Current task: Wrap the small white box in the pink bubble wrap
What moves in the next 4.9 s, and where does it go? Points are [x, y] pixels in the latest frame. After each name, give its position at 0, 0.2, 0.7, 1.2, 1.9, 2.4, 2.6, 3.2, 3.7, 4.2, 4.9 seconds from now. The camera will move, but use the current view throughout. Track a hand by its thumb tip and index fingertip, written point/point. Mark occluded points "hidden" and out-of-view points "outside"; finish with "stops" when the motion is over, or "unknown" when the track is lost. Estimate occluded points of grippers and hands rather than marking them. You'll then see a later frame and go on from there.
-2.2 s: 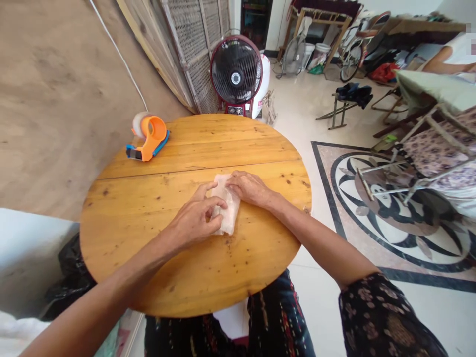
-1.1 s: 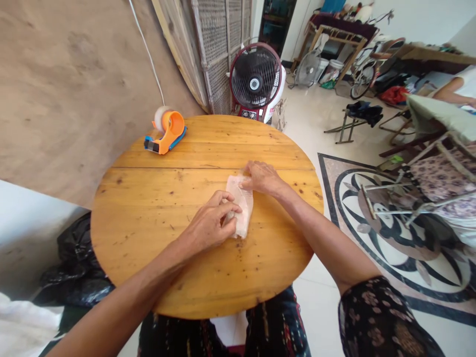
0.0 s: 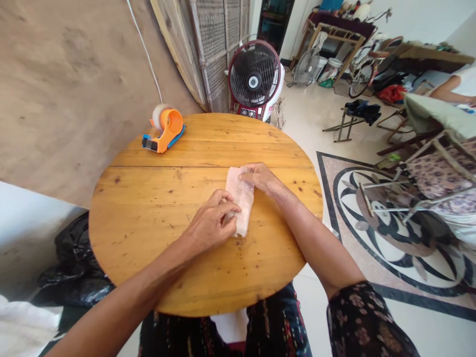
small white box in pink bubble wrap: [239, 201] [241, 201] [244, 199] [247, 198] [245, 196] [242, 197] [241, 200] [239, 209] [233, 219] [228, 221] [226, 222]
left hand: [232, 218]/[240, 214] [232, 219]/[242, 213] [234, 215]/[240, 205] [239, 214]/[249, 208] [236, 214]/[240, 209] [234, 213]/[240, 206] [232, 213]/[238, 209] [233, 212]/[227, 200] [235, 213]/[235, 202] [231, 216]/[230, 211] [227, 230]/[230, 214]
right hand: [241, 178]/[241, 179] [244, 176]/[245, 178] [247, 175]/[248, 177] [248, 175]/[251, 177] [248, 174]/[249, 173] [243, 174]/[248, 175] [241, 182]/[248, 185] [241, 202]/[240, 203] [239, 223]/[229, 220] [238, 226]/[226, 224] [234, 231]/[225, 228]

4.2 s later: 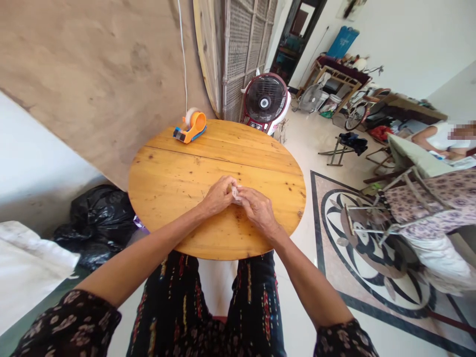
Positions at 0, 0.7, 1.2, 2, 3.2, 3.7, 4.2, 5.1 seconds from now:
left hand: [238, 192]/[237, 190] [235, 201]/[237, 192] [228, 199]/[235, 196] [232, 201]/[235, 197] [235, 186]/[235, 191] [239, 191]/[240, 185] [240, 189]/[238, 184] [240, 185]/[240, 179]
right hand: [243, 198]/[234, 196] [240, 202]/[233, 200] [242, 211]/[231, 200] [247, 214]/[235, 205] [239, 198]/[238, 186] [241, 194]/[240, 183] [243, 192]/[241, 187] [244, 190]/[243, 178]

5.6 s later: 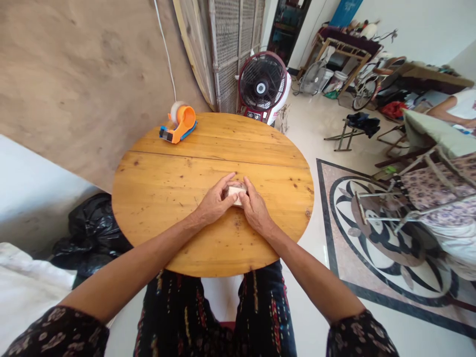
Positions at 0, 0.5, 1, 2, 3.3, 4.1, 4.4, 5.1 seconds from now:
left hand: [238, 196]/[235, 174] [238, 197]/[236, 174] [237, 197]/[236, 174] [236, 196]/[236, 173] [235, 200]/[237, 175] [236, 198]/[239, 180] [235, 198]/[239, 183] [231, 202]/[228, 173]
right hand: [240, 193]/[242, 176] [246, 189]/[246, 177] [251, 187]/[244, 182] [241, 187]/[236, 190] [241, 206]/[249, 175] [239, 200]/[235, 186] [238, 200]/[235, 189] [236, 204]/[247, 175]

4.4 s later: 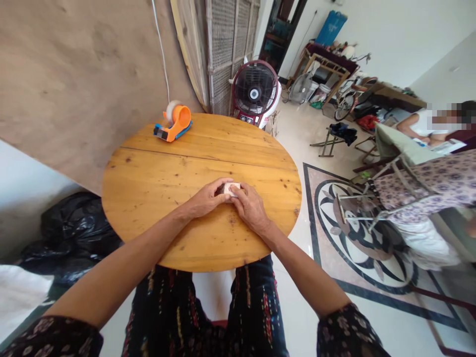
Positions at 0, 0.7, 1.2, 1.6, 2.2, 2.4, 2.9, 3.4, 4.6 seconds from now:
left hand: [232, 195]/[235, 181] [228, 199]/[224, 171] [222, 197]/[222, 169] [219, 186]/[221, 184] [222, 186]/[223, 187] [221, 185]/[222, 185] [221, 185]/[223, 185] [220, 185]/[222, 186] [218, 185]/[218, 186]
right hand: [234, 197]/[231, 187] [232, 201]/[243, 174] [234, 200]/[242, 175] [234, 200]/[239, 177] stops

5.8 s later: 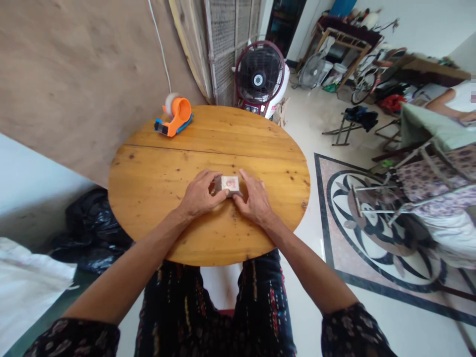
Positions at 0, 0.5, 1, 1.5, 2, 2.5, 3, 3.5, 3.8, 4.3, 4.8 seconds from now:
left hand: [227, 190]/[224, 176] [225, 188]/[224, 176] [216, 181]/[218, 175] [217, 186]/[223, 174] [227, 195]/[228, 168] [231, 193]/[233, 166] [231, 195]/[231, 168] [230, 196]/[230, 166] stops

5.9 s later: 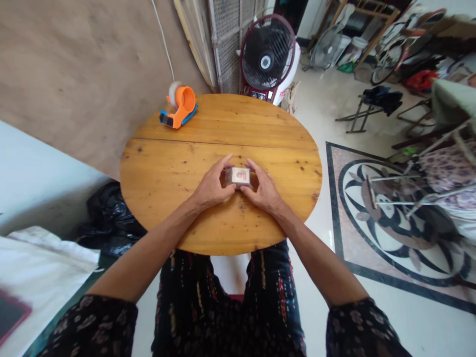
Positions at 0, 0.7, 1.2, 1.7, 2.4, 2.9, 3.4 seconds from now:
left hand: [235, 186]/[233, 154] [236, 188]/[236, 156] [236, 186]/[238, 155] [237, 187]/[238, 156] [235, 190]/[240, 157] [215, 167]/[214, 149] [213, 163]/[212, 157]
right hand: [241, 187]/[246, 159] [241, 187]/[245, 160] [244, 187]/[244, 163] [242, 188]/[246, 160] [240, 192]/[242, 164] [264, 170]/[260, 158] [268, 166]/[259, 162]

